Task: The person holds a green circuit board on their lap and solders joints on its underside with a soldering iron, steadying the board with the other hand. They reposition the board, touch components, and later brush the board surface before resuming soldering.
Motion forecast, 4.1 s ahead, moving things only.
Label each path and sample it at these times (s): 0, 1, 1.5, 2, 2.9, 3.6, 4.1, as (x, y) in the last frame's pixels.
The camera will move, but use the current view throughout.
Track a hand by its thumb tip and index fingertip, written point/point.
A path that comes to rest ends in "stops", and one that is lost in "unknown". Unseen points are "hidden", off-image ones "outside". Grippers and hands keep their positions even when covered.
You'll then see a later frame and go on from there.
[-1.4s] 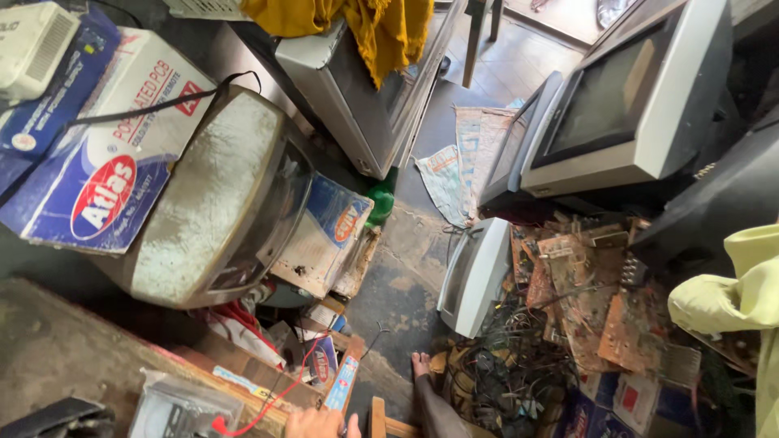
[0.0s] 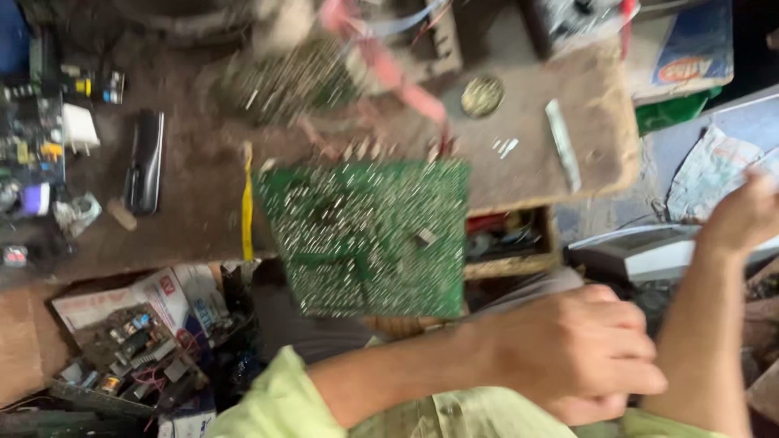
green circuit board: (369, 235) (369, 235) (369, 235) (364, 233) (376, 229) (353, 244) (353, 243)
yellow-handled soldering iron: hidden hidden (541, 274) (559, 174) (607, 131) (572, 121) (643, 229)
left hand: (606, 377)/(630, 372) (198, 382)/(192, 378) (253, 313)/(244, 301) (301, 228)/(296, 214) (339, 236)/(343, 227) (321, 229)/(309, 213) (395, 185)/(387, 152)

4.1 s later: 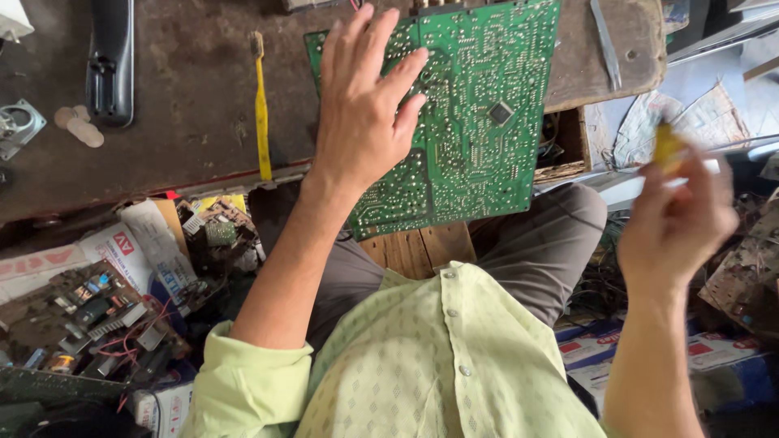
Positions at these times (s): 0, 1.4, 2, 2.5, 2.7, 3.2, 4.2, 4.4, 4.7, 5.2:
yellow-handled soldering iron: (665, 131) (575, 172) (528, 182) (499, 185) (495, 188) (510, 194) (494, 177) stops
left hand: (420, 98)/(421, 53) (424, 73)/(411, 42) (424, 97)/(418, 52) (419, 102)/(412, 31) (420, 102)/(412, 34) (422, 105)/(414, 40) stops
right hand: (660, 157)/(674, 135) (580, 214)/(595, 194) (538, 220)/(550, 196) (516, 222)/(527, 197) (513, 225)/(522, 201) (526, 230)/(537, 206) (511, 212)/(519, 188) (508, 214)/(517, 191) stops

